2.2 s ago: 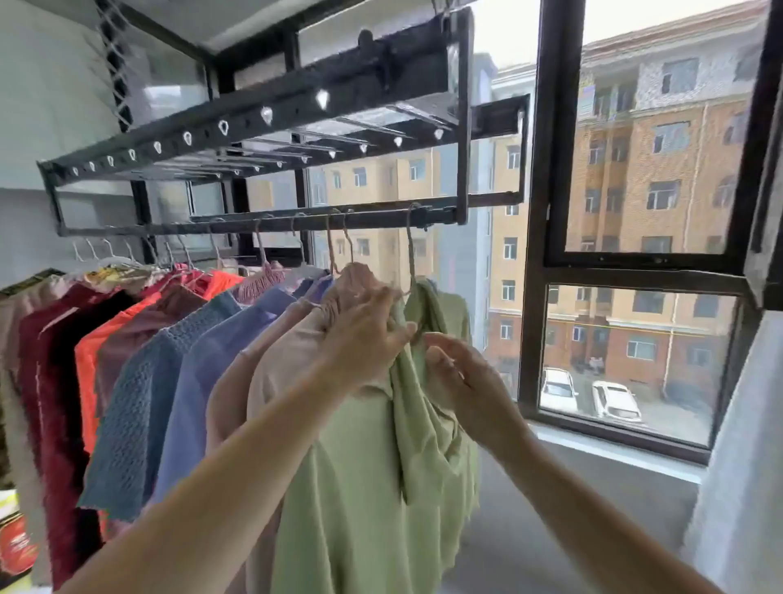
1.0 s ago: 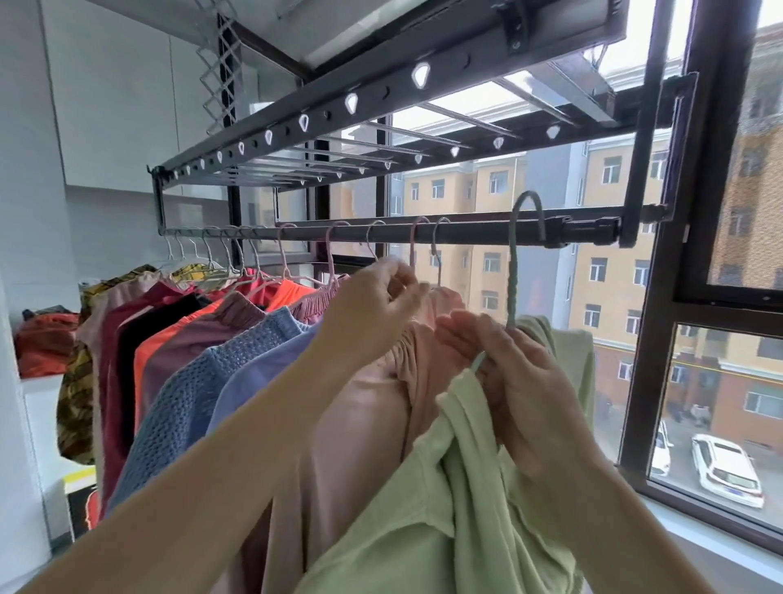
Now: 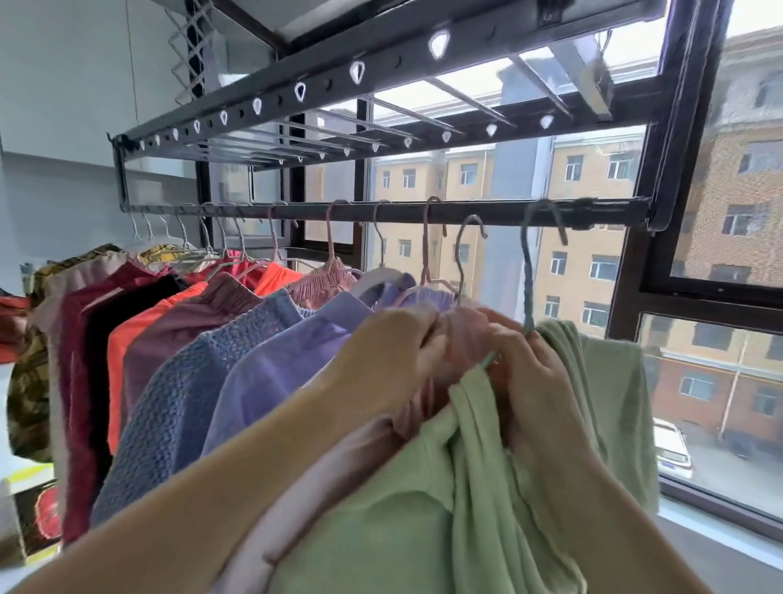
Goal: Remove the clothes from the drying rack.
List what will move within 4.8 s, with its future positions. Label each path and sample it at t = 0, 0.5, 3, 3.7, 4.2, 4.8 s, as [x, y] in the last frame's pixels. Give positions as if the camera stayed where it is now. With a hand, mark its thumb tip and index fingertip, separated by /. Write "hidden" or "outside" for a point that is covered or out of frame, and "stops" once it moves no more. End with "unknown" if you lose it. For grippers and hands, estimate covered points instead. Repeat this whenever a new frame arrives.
light green top: [465, 490] [438, 534] [326, 420] [227, 539] [275, 544] [221, 498]
pale pink trousers: [336, 484] [339, 531] [306, 361] [193, 485] [217, 514] [172, 460]
pale pink top: [292, 413] [292, 413] [327, 422] [251, 530] [302, 495] [233, 504]
lavender shirt: [281, 374] [281, 374] [259, 381] [111, 438] [167, 452] [116, 472]
blue knitted top: [171, 410] [171, 410] [171, 410] [171, 410] [268, 394] [251, 378]
left hand: [446, 324]/[434, 340] [485, 368]/[482, 366] [345, 296]/[330, 318] [200, 376]/[246, 395] [297, 281]/[308, 289] [189, 400]/[225, 428]
right hand: [473, 319]/[448, 317] [462, 335]/[457, 349] [297, 325]/[327, 338] [251, 397]/[253, 393] [212, 418]/[272, 439] [215, 364]/[232, 412]

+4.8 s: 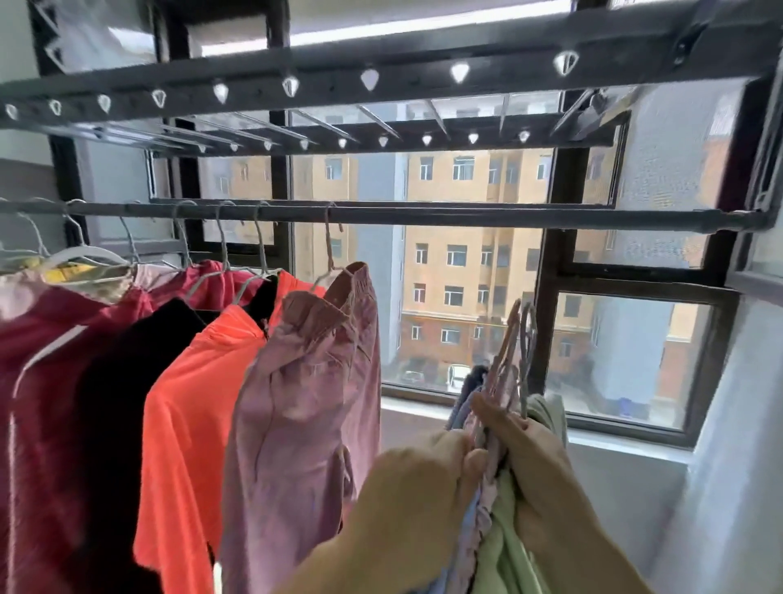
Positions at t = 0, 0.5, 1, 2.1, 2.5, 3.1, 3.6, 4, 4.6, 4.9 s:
light green top: [508, 539] [480, 526] [437, 511] [427, 557] [418, 564] [250, 501] [272, 495] [310, 463] [275, 432] [232, 437]
pale pink trousers: [486, 514] [463, 467] [426, 494] hidden hidden hidden hidden hidden [209, 497] [169, 495]
pale pink top: [469, 545] [444, 457] [412, 488] hidden hidden hidden hidden hidden hidden hidden
lavender shirt: [455, 551] [424, 424] [394, 455] [405, 542] [400, 554] [225, 504] [260, 478] [286, 391] [196, 495] [161, 490]
blue knitted top: [465, 404] [396, 481] [363, 458] [388, 425] [320, 459] [212, 513] [250, 500] [296, 460] [187, 502] [157, 497]
mauve trousers: [300, 429] [300, 429] [296, 392] [364, 427] [339, 441] [220, 402] [207, 469] [256, 425] [163, 504] [129, 503]
bright orange zip jacket: [190, 441] [190, 441] [190, 441] [190, 441] [190, 441] [190, 441] [190, 441] [179, 388] [124, 419] [79, 411]
left hand: [484, 441]/[469, 464] [371, 305]/[349, 297] [317, 273]/[319, 286] [404, 468]/[398, 480] [389, 492]/[391, 470] [244, 462]/[259, 418] [233, 389]/[253, 376] [235, 304]/[244, 307] [228, 448]/[241, 377] [183, 445]/[206, 384]
right hand: [459, 397]/[470, 445] [421, 440]/[435, 446] [375, 512]/[398, 489] [372, 437]/[380, 439] [356, 462]/[365, 453] [230, 406]/[222, 419] [256, 407]/[255, 409] [265, 401]/[285, 401] [205, 393]/[204, 398] [172, 400]/[164, 396]

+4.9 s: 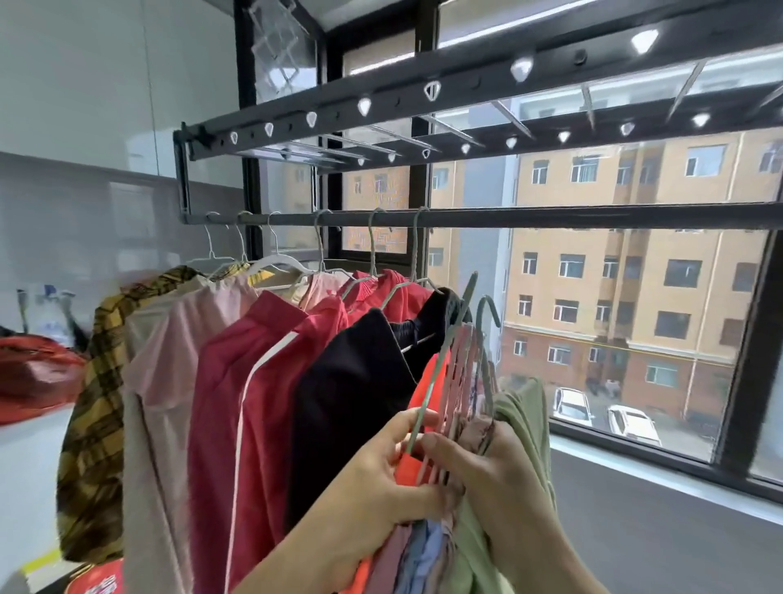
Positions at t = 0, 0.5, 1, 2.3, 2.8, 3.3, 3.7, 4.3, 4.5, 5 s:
light green top: [502, 502] [409, 455] [411, 450] [479, 421] [443, 427] [440, 437] [431, 434] [421, 424] [401, 432] [367, 459]
pale pink trousers: [438, 566] [352, 481] [396, 436] [462, 413] [423, 424] [422, 421] [414, 416] [408, 408] [384, 424] [356, 430]
lavender shirt: [428, 557] [333, 490] [381, 461] [450, 431] [415, 436] [420, 443] [408, 443] [399, 432] [372, 439] [352, 460]
blue knitted top: [412, 557] [318, 491] [370, 461] [438, 434] [405, 439] [412, 444] [400, 444] [390, 434] [362, 441] [346, 453]
mauve trousers: [389, 561] [297, 494] [351, 463] [421, 437] [390, 443] [404, 450] [390, 448] [378, 438] [347, 444] [340, 465]
bright orange zip jacket: [406, 472] [348, 435] [349, 465] [408, 424] [394, 430] [403, 443] [397, 433] [387, 427] [366, 431] [364, 459]
black garment: [349, 410] [349, 410] [349, 410] [354, 387] [378, 416] [372, 426] [365, 421] [359, 414] [325, 448] [327, 466]
red jacket with white stripe: [272, 429] [272, 429] [272, 429] [272, 429] [272, 429] [272, 429] [332, 384] [315, 402] [366, 371] [322, 438]
left hand: [452, 505]/[458, 425] [362, 434]/[382, 385] [379, 388]/[405, 374] [354, 262]/[366, 267] [407, 364]/[414, 374] [401, 375]/[409, 376] [360, 285]/[347, 273] [326, 323]/[334, 323] [355, 362]/[365, 360] [342, 379]/[334, 392]
right hand: [421, 438]/[414, 433] [347, 385]/[347, 388] [365, 383]/[363, 369] [437, 355]/[438, 348] [400, 354]/[406, 356] [387, 366]/[380, 360] [386, 371]/[381, 367] [385, 366]/[376, 362] [362, 363]/[358, 362] [322, 371]/[330, 380]

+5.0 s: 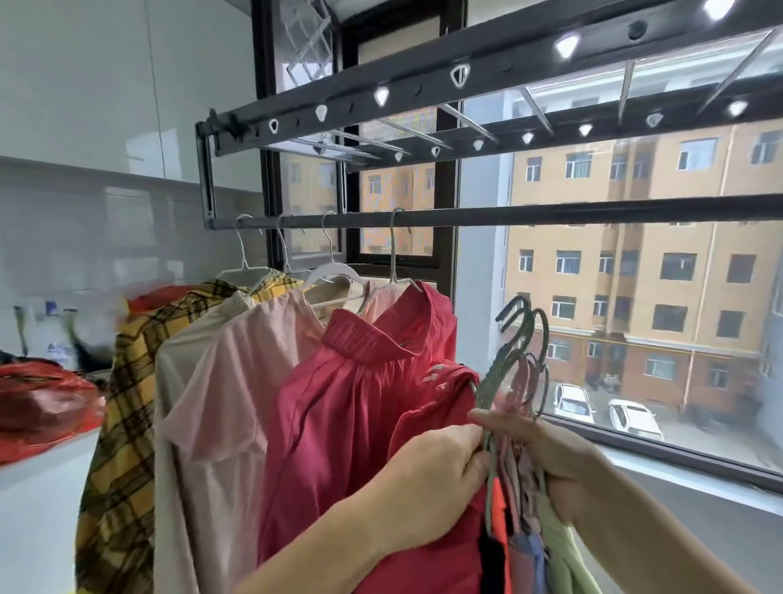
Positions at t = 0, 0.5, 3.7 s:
bright orange zip jacket: [499, 533] [461, 455] hidden
red jacket with white stripe: [434, 502] [421, 420] hidden
crimson trousers: [336, 429] [357, 398] hidden
left hand: [495, 439]/[487, 459] [364, 300]/[345, 288] unknown
right hand: [462, 427]/[464, 436] [443, 431]/[449, 411] unknown

